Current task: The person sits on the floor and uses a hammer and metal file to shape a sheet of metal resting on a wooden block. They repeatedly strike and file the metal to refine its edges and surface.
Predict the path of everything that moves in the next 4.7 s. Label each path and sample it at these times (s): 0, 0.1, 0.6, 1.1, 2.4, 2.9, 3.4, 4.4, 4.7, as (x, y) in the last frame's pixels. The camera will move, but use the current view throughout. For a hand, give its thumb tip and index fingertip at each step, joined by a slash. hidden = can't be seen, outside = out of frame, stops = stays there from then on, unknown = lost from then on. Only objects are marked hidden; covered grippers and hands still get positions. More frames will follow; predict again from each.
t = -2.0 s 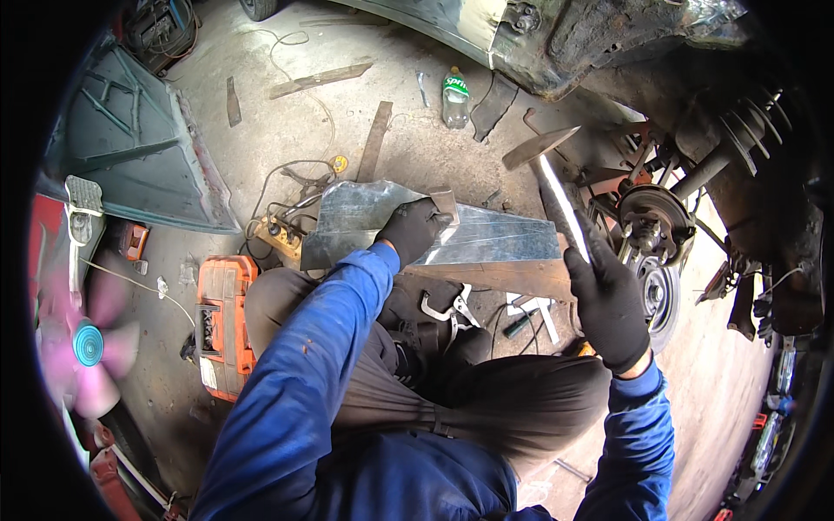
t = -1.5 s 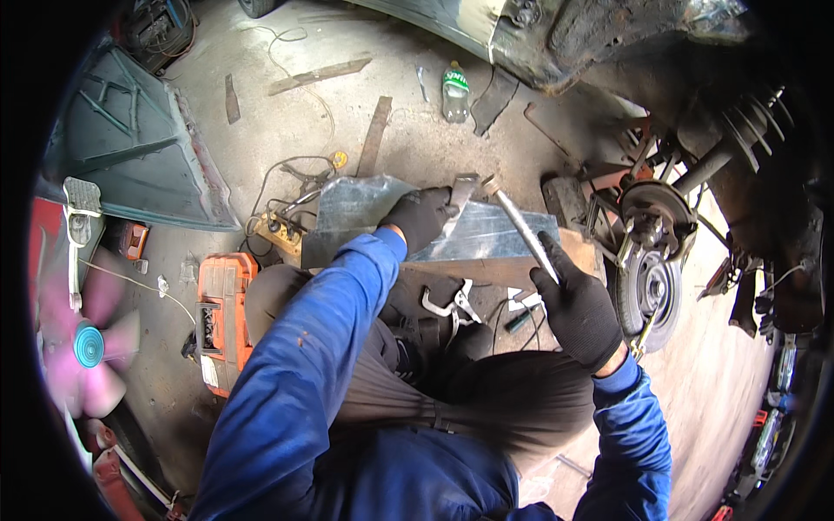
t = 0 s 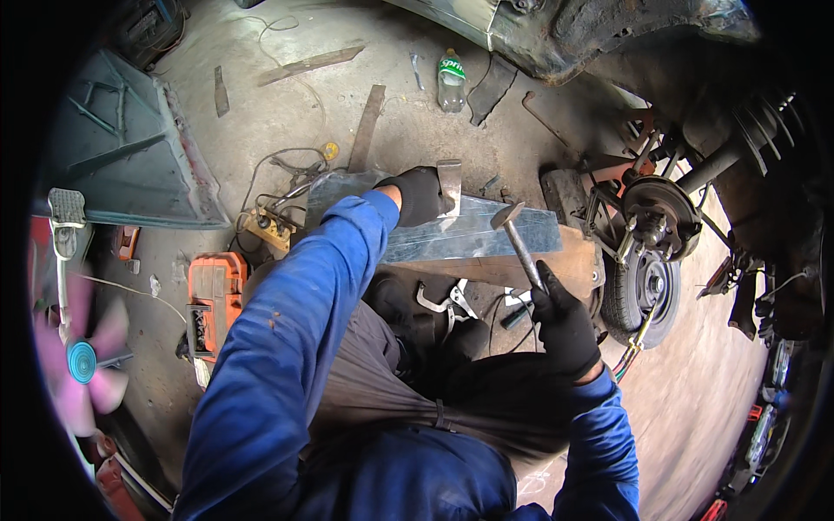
metal-handled hammer: (524, 257) (551, 226) (569, 196) (552, 205) (610, 177) (571, 213) (556, 217) (487, 297) (507, 282)
flat steel chisel bar: (450, 186) (457, 185) (464, 192) (466, 193) (459, 193) (463, 194) (477, 190) (428, 178) (422, 176)
galvanized metal sheet: (427, 231) (427, 231) (427, 231) (427, 231) (427, 231) (427, 231) (427, 231) (412, 234) (408, 230)
left hand: (452, 206)/(434, 198) (454, 204)/(436, 195) (458, 209)/(440, 201) (462, 210)/(445, 201) (462, 209)/(448, 202) (463, 218)/(453, 208) (476, 208)/(458, 201) (436, 204)/(424, 194) (427, 202)/(416, 194)
right hand: (535, 292)/(539, 265) (565, 274)/(569, 242) (580, 252)/(587, 213) (570, 252)/(578, 214) (616, 241)/(619, 201) (582, 257)/(587, 228) (570, 255)/(575, 234) (493, 330)/(499, 307) (509, 318)/(513, 301)

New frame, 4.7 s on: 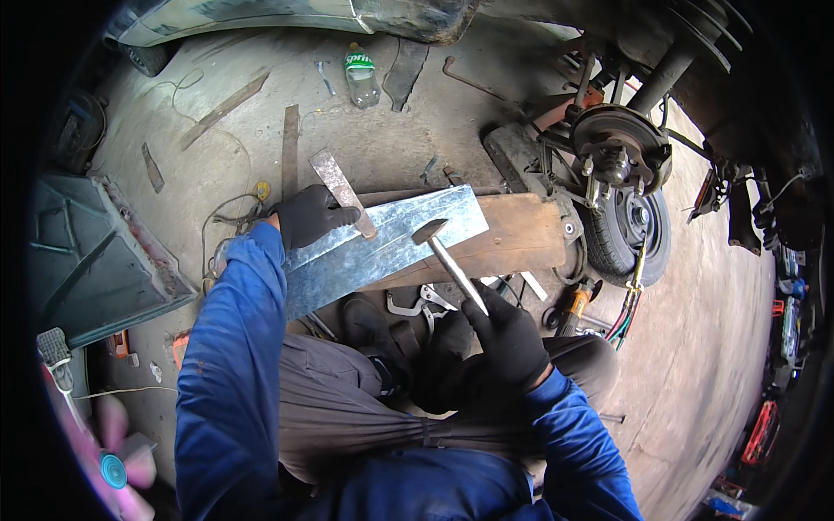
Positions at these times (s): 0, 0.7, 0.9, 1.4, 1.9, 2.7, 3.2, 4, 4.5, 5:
metal-handled hammer: (459, 276) (511, 228) (506, 227) (452, 250) (461, 252) (486, 99) (460, 242) (462, 259) (497, 100) (485, 108)
flat steel chisel bar: (341, 191) (391, 182) (392, 181) (379, 174) (340, 203) (365, 189) (368, 195) (353, 194) (376, 186) (371, 190)
left hand: (354, 217)/(344, 210) (393, 203)/(389, 198) (397, 200)/(390, 196) (385, 195)/(373, 190) (354, 215)/(346, 213) (371, 207)/(362, 205) (372, 211)/(361, 211) (369, 207)/(356, 211) (377, 205)/(367, 203) (377, 206)/(369, 204)
right hand: (470, 316)/(473, 295) (491, 257)/(489, 257) (488, 256)/(491, 253) (451, 285)/(458, 258) (461, 280)/(470, 253) (502, 216)/(503, 139) (473, 274)/(478, 240) (478, 292)/(480, 266) (516, 213)/(518, 146) (516, 203)/(517, 139)

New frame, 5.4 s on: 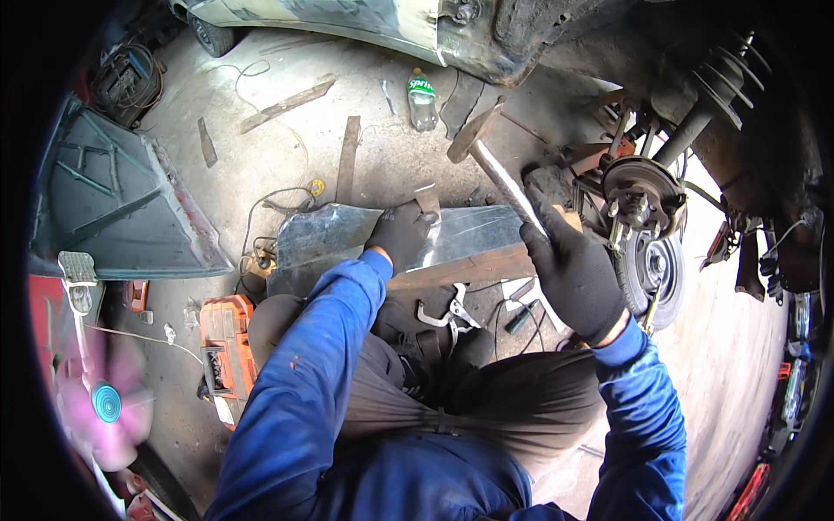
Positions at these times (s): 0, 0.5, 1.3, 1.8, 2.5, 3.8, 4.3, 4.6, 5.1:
metal-handled hammer: (509, 191) (507, 204) (532, 182) (524, 226) (486, 284) (543, 176) (529, 204) (563, 160) (546, 185)
flat steel chisel bar: (429, 204) (436, 198) (433, 206) (442, 199) (404, 187) (436, 211) (423, 199) (438, 202) (436, 208)
left hand: (434, 219)/(424, 217) (440, 214)/(433, 213) (439, 218)/(432, 220) (448, 220)/(437, 218) (415, 207)/(404, 206) (437, 224)/(429, 220) (433, 216)/(428, 216) (438, 217)/(431, 214) (439, 219)/(434, 217)
right hand: (530, 231)/(535, 199) (529, 244)/(534, 213) (553, 226)/(559, 184) (535, 271)/(541, 239) (496, 314)/(499, 295) (565, 244)/(567, 201) (551, 258)/(552, 222) (588, 232)/(586, 190) (562, 232)/(563, 199)

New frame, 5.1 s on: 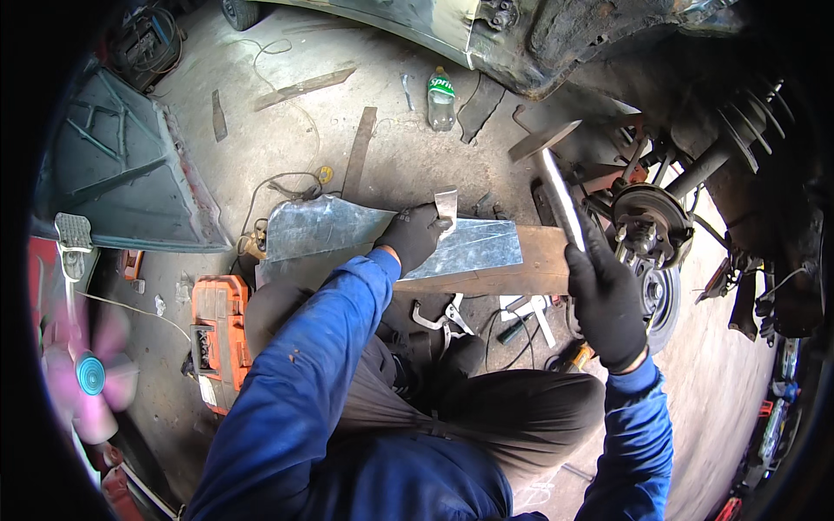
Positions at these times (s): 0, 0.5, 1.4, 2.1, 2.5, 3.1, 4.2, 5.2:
metal-handled hammer: (563, 204) (543, 220) (530, 271) (491, 293) (486, 288) (519, 279) (503, 275) (519, 251)
flat steel chisel bar: (446, 211) (452, 214) (444, 219) (403, 187) (416, 210) (413, 194) (286, 146) (401, 217)
left hand: (447, 223)/(442, 220) (449, 227)/(442, 220) (449, 229)/(440, 227) (415, 205)/(403, 205) (426, 227)/(415, 224) (426, 215)/(412, 215) (301, 170)/(311, 172) (392, 228)/(386, 214)
right hand: (573, 254)/(578, 220) (557, 267)/(564, 235) (533, 306)/(542, 287) (496, 325)/(502, 302) (496, 322)/(499, 301) (515, 311)/(525, 294) (496, 298)/(508, 283) (525, 289)/(531, 268)

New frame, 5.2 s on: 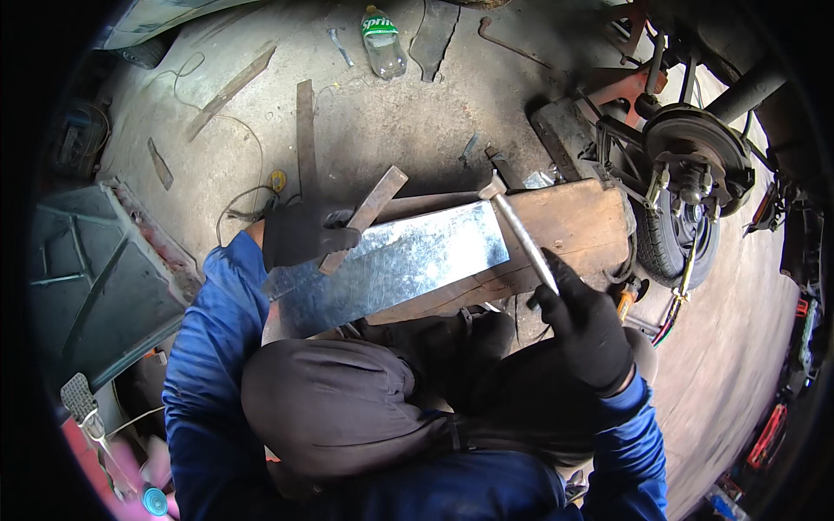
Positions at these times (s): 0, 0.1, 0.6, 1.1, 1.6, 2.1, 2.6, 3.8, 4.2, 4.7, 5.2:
metal-handled hammer: (526, 244) (546, 217) (645, 270) (557, 303) (539, 314) stops
flat steel chisel bar: (364, 219) (363, 220) (363, 217) (357, 206) (366, 194) (381, 196) (405, 198) (429, 211) (411, 218) (393, 175) (386, 201)
galvanized metal sheet: (374, 267) (373, 266) (377, 265) (379, 257) (388, 242) (395, 234) (407, 238) (399, 250) (380, 248) (371, 219) (369, 234)
wooden plank: (465, 280) (465, 280) (465, 280) (465, 280) (480, 258) (488, 253) (484, 254) (473, 266) (455, 283) (454, 243) (451, 251)
left hand: (354, 242)/(347, 219) (353, 242)/(348, 216) (356, 237)/(350, 223) (350, 228)/(337, 226) (353, 225)/(331, 219) (361, 222)/(343, 209) (386, 225)/(380, 193) (407, 229)/(404, 196) (379, 232)/(387, 200) (359, 195)/(368, 164) (352, 217)/(362, 192)
right hand: (544, 294)/(547, 255) (563, 269)/(567, 234) (608, 309)/(605, 294) (527, 313)/(551, 306) (490, 271)/(472, 272) (482, 269)/(469, 287) (503, 269)/(483, 274) (598, 234)/(626, 229) (586, 259)/(586, 265) (561, 200)/(579, 222) (552, 215)/(568, 216)

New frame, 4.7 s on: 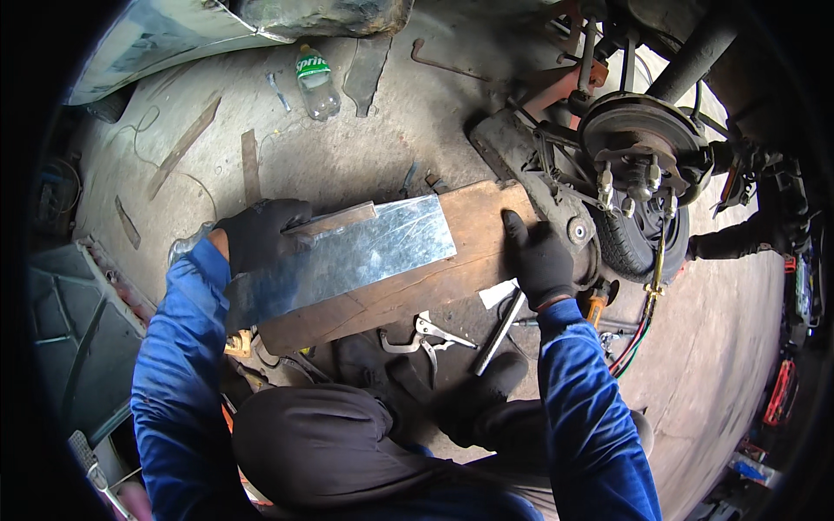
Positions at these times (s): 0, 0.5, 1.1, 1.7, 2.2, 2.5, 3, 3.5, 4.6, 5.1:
flat steel chisel bar: (328, 223) (325, 249) (383, 234) (386, 239) (390, 229) (406, 249) hidden hidden hidden hidden
galvanized metal sheet: (314, 268) (317, 285) (302, 278) (303, 276) (307, 268) stops
white locking C-clamp pliers: (424, 335) (424, 335) (424, 335) (421, 329) (442, 360) (481, 381) (424, 275) (429, 272) (417, 280) (416, 277)
left hand: (297, 247)/(303, 214) (294, 270)/(301, 243) (371, 255)/(359, 248) (376, 257)/(364, 248) (376, 252)/(373, 244) (390, 266)/(395, 244) (405, 278)/(419, 239) (406, 275)/(413, 240) (416, 270)/(419, 236) (414, 270)/(414, 235)
right hand: (503, 220)/(529, 239) (495, 237)/(515, 234) (492, 207)/(497, 206) (427, 352)/(451, 332) (440, 360)/(458, 355) (501, 382)/(510, 364) (468, 311)/(453, 299) (450, 356)/(451, 364) (460, 347)/(461, 353) (462, 347)/(459, 354)

